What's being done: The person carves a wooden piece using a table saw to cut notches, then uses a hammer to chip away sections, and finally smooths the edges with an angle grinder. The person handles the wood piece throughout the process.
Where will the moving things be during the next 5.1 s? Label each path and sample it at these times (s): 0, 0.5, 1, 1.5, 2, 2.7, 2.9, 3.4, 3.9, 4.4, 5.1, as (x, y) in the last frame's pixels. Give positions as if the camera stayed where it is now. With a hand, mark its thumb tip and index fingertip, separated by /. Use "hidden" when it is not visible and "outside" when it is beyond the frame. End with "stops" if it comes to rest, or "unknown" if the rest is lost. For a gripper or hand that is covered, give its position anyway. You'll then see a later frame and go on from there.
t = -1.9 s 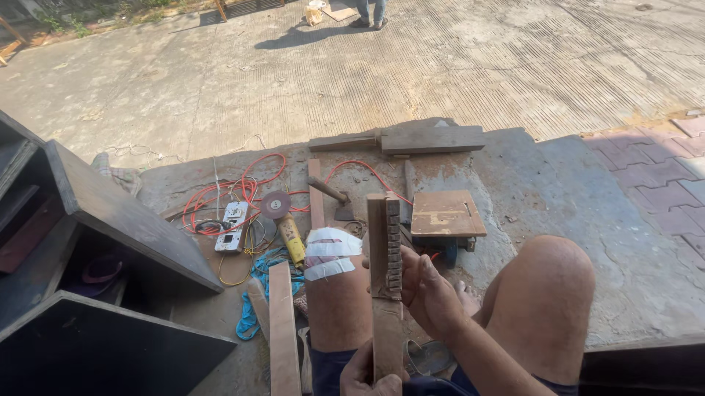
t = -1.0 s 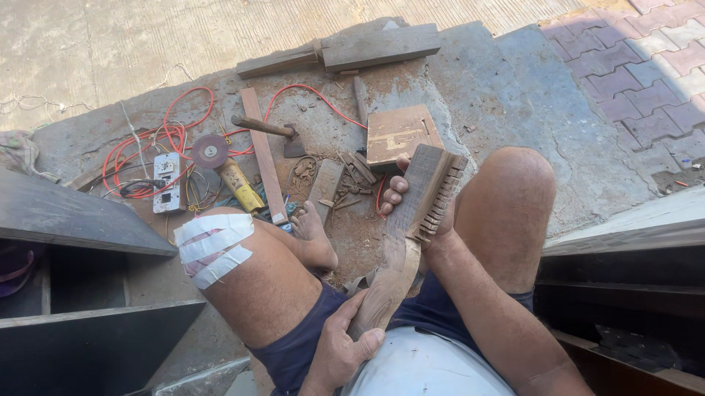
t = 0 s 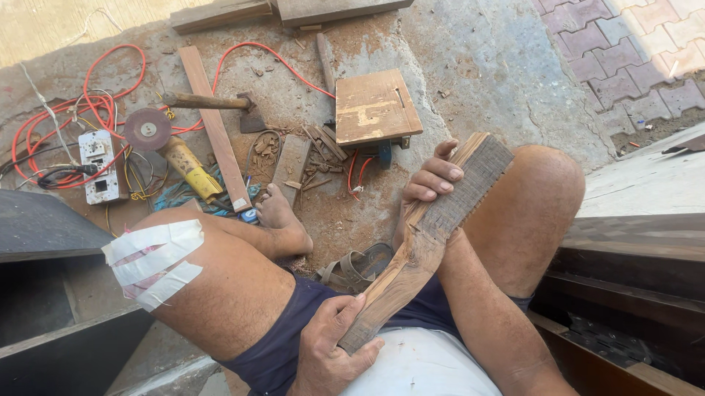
carved notched wooden piece: (424, 242) (427, 244) (410, 233) (409, 235) (423, 252) (429, 252) (423, 247) (413, 250) (394, 236) (365, 213) (350, 218)
left hand: (378, 346)/(364, 295) (378, 347)/(364, 297) (343, 303)/(328, 270) (336, 300)/(322, 268) (343, 321)/(322, 290) (347, 322)/(327, 288) (348, 318)/(329, 282) (366, 342)/(375, 290) (369, 327)/(371, 283) (368, 297)/(343, 260) (359, 292)/(358, 263)
right hand: (464, 165)/(453, 147) (461, 172)/(455, 156) (458, 168)/(455, 156) (471, 178)/(461, 162) (508, 195)/(502, 190) (514, 209)/(512, 188) (506, 187)/(491, 183) (438, 179)/(426, 165) (419, 170)/(389, 168) (378, 227)/(362, 218) (345, 249)/(359, 215)

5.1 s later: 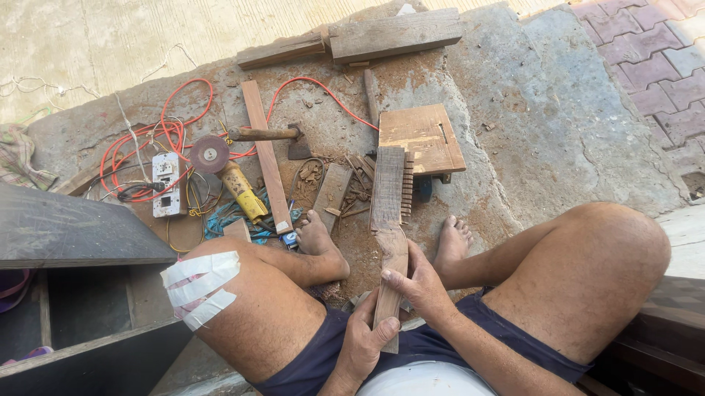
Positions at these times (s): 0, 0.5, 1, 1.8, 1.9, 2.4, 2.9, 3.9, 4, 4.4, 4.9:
carved notched wooden piece: (390, 242) (377, 247) (410, 243) (327, 123) (325, 116) (319, 131) (316, 129) (331, 133) stops
wooden-handled adze hammer: (278, 135) (278, 135) (278, 135) (264, 156) (266, 153) (234, 115) (259, 130) (277, 122) (288, 125) (276, 119) (299, 132)
left hand: (397, 319)/(396, 287) (382, 329)/(405, 311) (383, 351)/(369, 300) (276, 129)/(280, 138) (280, 130)/(284, 137) (237, 128)/(253, 140) (247, 135)/(265, 138) (262, 130)/(283, 135) (275, 129)/(288, 128) (269, 131)/(283, 133) (293, 146)/(300, 143)
right hand: (384, 273)/(399, 239) (390, 286)/(370, 246) (439, 182)/(395, 166) (346, 103)/(327, 107) (343, 99)/(322, 106) (335, 112)/(319, 123) (330, 111)/(315, 124) (345, 119)/(332, 125) stops

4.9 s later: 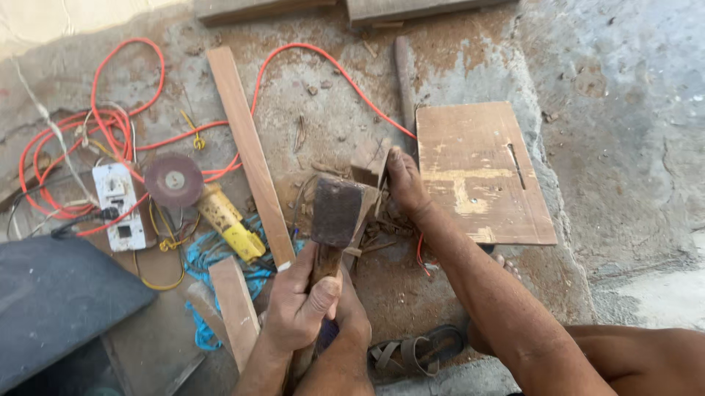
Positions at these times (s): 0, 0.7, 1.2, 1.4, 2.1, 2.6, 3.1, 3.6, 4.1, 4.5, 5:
wooden-handled adze hammer: (335, 231) (323, 272) (320, 243) (357, 215) (348, 225) (342, 229) (334, 229) (342, 229) (337, 229) (344, 229) (313, 215)
left hand: (335, 290)/(339, 253) (335, 320)/(327, 275) (332, 305)/(337, 282) (356, 260)/(353, 229) (349, 281)/(350, 263) (349, 284)/(353, 263) (347, 290)/(350, 266) (349, 283)/(350, 258) (346, 276)/(342, 237) (350, 274)/(351, 248) (319, 259)/(320, 223)

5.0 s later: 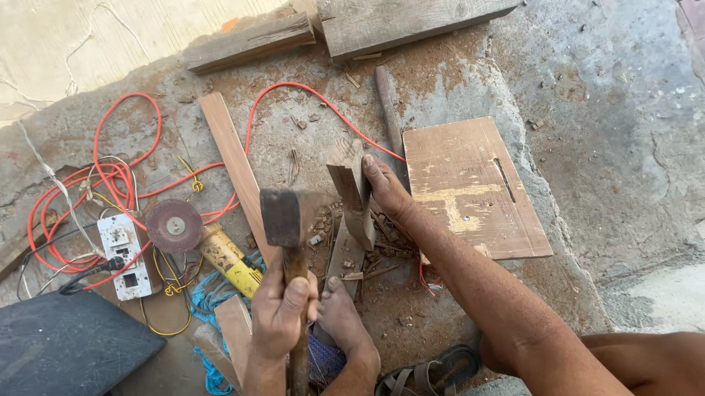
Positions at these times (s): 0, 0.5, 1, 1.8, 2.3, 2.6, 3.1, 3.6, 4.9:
carved notched wooden piece: (352, 189) (361, 184) (359, 249) (356, 298) (367, 306) (366, 314) (370, 313) (365, 303) (338, 290)
wooden-handled adze hammer: (291, 236) (278, 181) (293, 161) stops
left hand: (301, 279)/(302, 244) (282, 158)/(289, 162) (350, 254)/(337, 235) (343, 296)/(342, 296) (355, 309)/(349, 308) (355, 321)/(350, 319) (361, 330)/(357, 327) (363, 341)/(359, 338) (313, 307)/(305, 272)
right hand: (366, 158)/(346, 163) (373, 155)/(366, 142) (360, 191)/(351, 192) (341, 245)/(340, 247) (360, 244)/(342, 265) (342, 259)/(330, 281) (343, 268)/(334, 288) (339, 276)/(342, 298) (363, 314)/(356, 271)

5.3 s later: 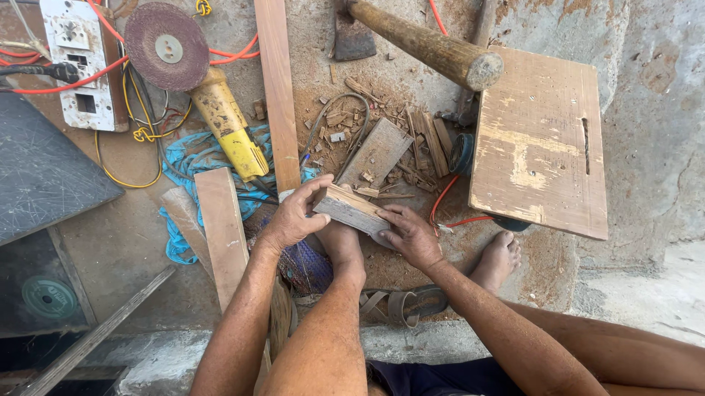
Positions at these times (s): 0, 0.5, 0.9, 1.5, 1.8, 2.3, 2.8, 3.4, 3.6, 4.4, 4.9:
carved notched wooden piece: (356, 212) (364, 202) (377, 169) (366, 166) (360, 155) stops
yellow angle grinder: (209, 93) (209, 93) (209, 93) (189, 86) (217, 103) (197, 129) (224, 158) (202, 122) (200, 109) (208, 131) (216, 149)
orange power cord with black plug: (50, 82) (50, 82) (50, 82) (50, 82) (50, 82) (50, 82) (50, 82) outside outside outside outside
left hand: (324, 217)/(331, 179) (328, 192)/(348, 163) (325, 153)/(324, 122) (247, 134)/(195, 121) (260, 156)/(222, 133) (253, 172)/(210, 149) (266, 201)/(236, 175) (249, 171)/(206, 143) (240, 160)/(194, 129) (247, 190)/(202, 155) (250, 201)/(214, 166)
right hand: (382, 237)/(380, 212) (389, 242)/(398, 213) (401, 214)/(411, 185) (382, 210)/(392, 180) (354, 196)/(351, 173) (320, 189)/(315, 166) (281, 135)/(276, 101) (228, 109)/(231, 97) (226, 108)/(236, 96) (244, 110)/(242, 100) outside

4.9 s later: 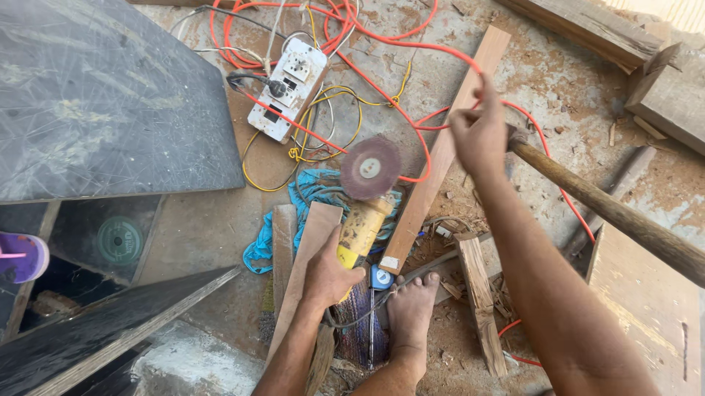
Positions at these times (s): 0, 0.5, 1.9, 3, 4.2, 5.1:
yellow angle grinder: (365, 216) (371, 247) (371, 276) (365, 269) stops
small plywood-topped table saw: (650, 308) (650, 308) (644, 354) (641, 299) (679, 265) (679, 265)
orange power cord with black plug: (386, 44) (357, 93) (353, 41) stops
thin yellow wire: (295, 152) (295, 152) (295, 152) (295, 152) (311, 130) (290, 171)
left hand: (361, 268)/(343, 223) (369, 305)/(349, 256) (365, 326)/(345, 284) (342, 257)/(329, 255) (384, 118)/(384, 118) (267, 99)/(259, 97)
right hand: (456, 115)/(482, 79) (400, 198)/(391, 185) outside (366, 315)/(363, 309) (512, 379)/(510, 372) (495, 386)/(486, 382)

